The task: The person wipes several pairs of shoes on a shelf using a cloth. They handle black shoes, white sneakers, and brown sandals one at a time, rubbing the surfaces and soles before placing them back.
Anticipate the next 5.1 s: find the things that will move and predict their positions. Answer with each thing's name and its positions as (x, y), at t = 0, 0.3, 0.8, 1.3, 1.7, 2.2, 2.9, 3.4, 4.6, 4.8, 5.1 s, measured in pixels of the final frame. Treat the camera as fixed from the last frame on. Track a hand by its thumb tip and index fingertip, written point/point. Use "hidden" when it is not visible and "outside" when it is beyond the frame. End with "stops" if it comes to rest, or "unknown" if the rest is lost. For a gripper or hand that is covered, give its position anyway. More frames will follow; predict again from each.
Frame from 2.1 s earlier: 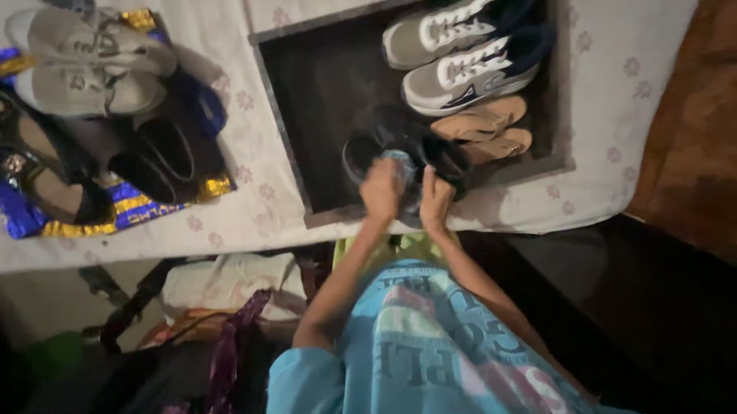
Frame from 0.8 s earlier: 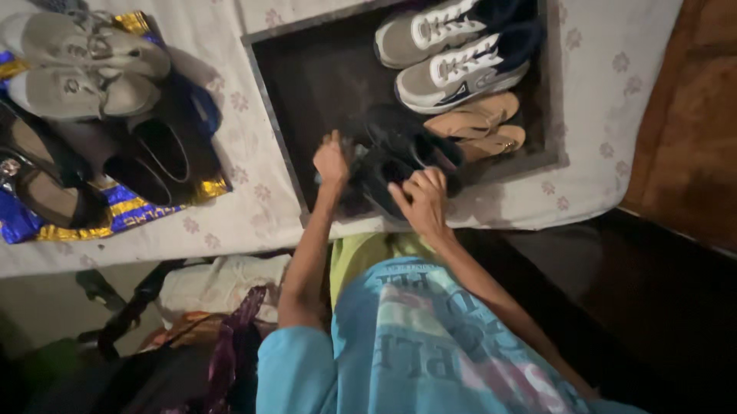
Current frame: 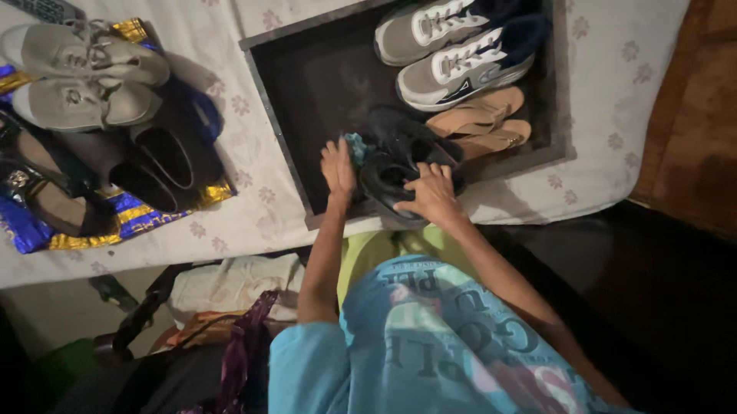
blue cloth: (352, 149) (349, 184) (300, 135) (335, 87) (326, 78) (386, 124) (382, 99) (337, 188) (4, 267) (30, 224) (12, 201)
black lace-up shoe: (386, 184) (391, 197) (336, 136) (349, 138) (348, 131) (323, 124) (323, 124) (338, 106) (362, 94) stops
black lace-up shoe: (412, 138) (407, 148) (363, 97) (376, 101) (375, 97) (372, 90) (366, 82) (382, 76) (332, 67) stops
black flat with gold buckle: (48, 200) (48, 200) (48, 200) (48, 200) (48, 200) (48, 200) (48, 200) (48, 200) (48, 200) (11, 253) (5, 249)
black flat with gold buckle: (40, 152) (40, 152) (40, 152) (40, 152) (40, 152) (40, 152) (40, 152) (40, 152) outside outside outside
left hand: (349, 156)/(342, 140) (343, 170)/(342, 164) (288, 132)/(283, 129) (329, 101)/(328, 82) (326, 93)/(320, 73) (400, 137)/(410, 116) (375, 115)/(380, 90) (333, 202)/(324, 191) (25, 269)/(6, 275) (55, 229)/(21, 218) (36, 216)/(10, 201)
right hand: (397, 209)/(406, 187) (406, 208)/(406, 186) (376, 166)/(379, 151) (386, 174)/(389, 148) (387, 171)/(384, 147) (392, 167)/(382, 143) (380, 159)/(382, 145) (356, 124)/(366, 114) (127, 210)/(113, 211) (112, 223)/(85, 205) (117, 228)/(80, 211)

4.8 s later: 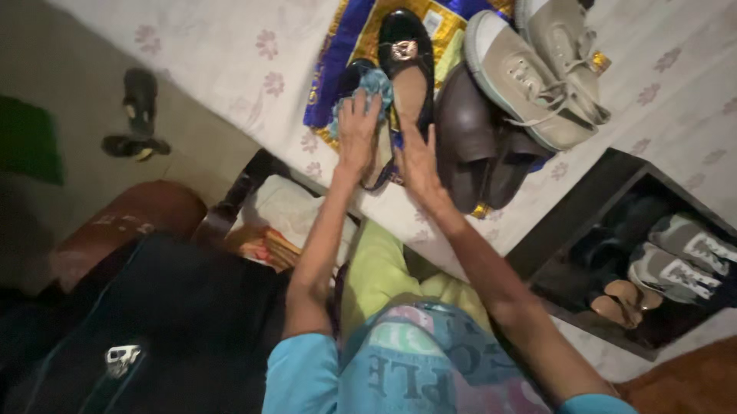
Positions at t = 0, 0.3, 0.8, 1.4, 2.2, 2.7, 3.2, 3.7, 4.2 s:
blue cloth: (366, 94) (369, 55) (348, 84) (376, 95) (410, 86) (424, 92) (396, 137) (414, 98) (418, 105)
black flat with gold buckle: (371, 127) (367, 122) (361, 116) (364, 144) (350, 149) (350, 156) (354, 136) (354, 158) (364, 164)
black flat with gold buckle: (408, 78) (404, 77) (399, 81) (406, 110) (408, 121) (414, 132) (415, 115) (413, 132) (418, 136)
left hand: (373, 116)/(374, 86) (362, 83)/(371, 56) (352, 101)/(348, 76) (366, 108)/(374, 85) (403, 96)/(405, 66) (414, 102)/(427, 94) (407, 161)/(414, 158) (408, 82)/(417, 73) (399, 98)/(417, 79)
right hand: (398, 151)/(402, 118) (383, 150)/(385, 112) (379, 143)/(376, 108) (379, 144)/(392, 125) (375, 156)/(379, 138) (363, 161)/(375, 152) (361, 157)/(375, 147) (373, 158)/(377, 146) (378, 170)/(389, 153)

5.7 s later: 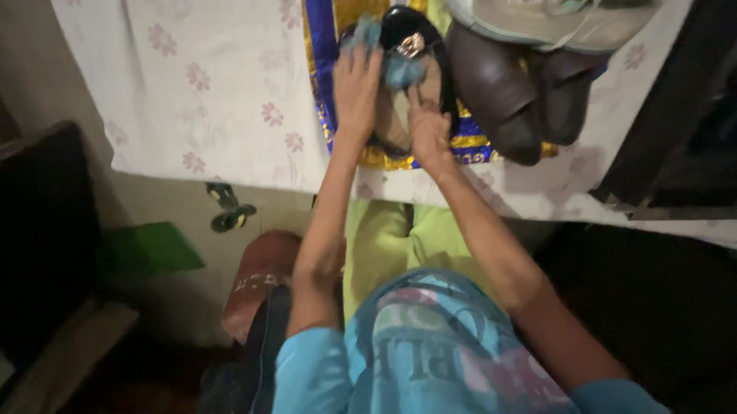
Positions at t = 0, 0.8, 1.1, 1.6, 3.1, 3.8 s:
blue cloth: (387, 58) (416, 25) (427, 26) (416, 52) (376, 93) (399, 128)
black flat with gold buckle: (382, 103) (371, 83) (371, 82) (371, 85) (372, 71) (378, 79)
black flat with gold buckle: (420, 76) (428, 67) (426, 67) (429, 70) (426, 51) (435, 51)
left hand: (370, 77)/(374, 49) (410, 47)/(422, 23) (422, 36)/(433, 11) (405, 64)/(417, 40) (377, 113)/(350, 93) (398, 152)/(388, 132)
right hand: (412, 109)/(412, 81) (418, 114)/(415, 84) (415, 112)/(414, 95) (422, 114)/(417, 99) (406, 145)/(399, 110) (419, 138)/(420, 120)

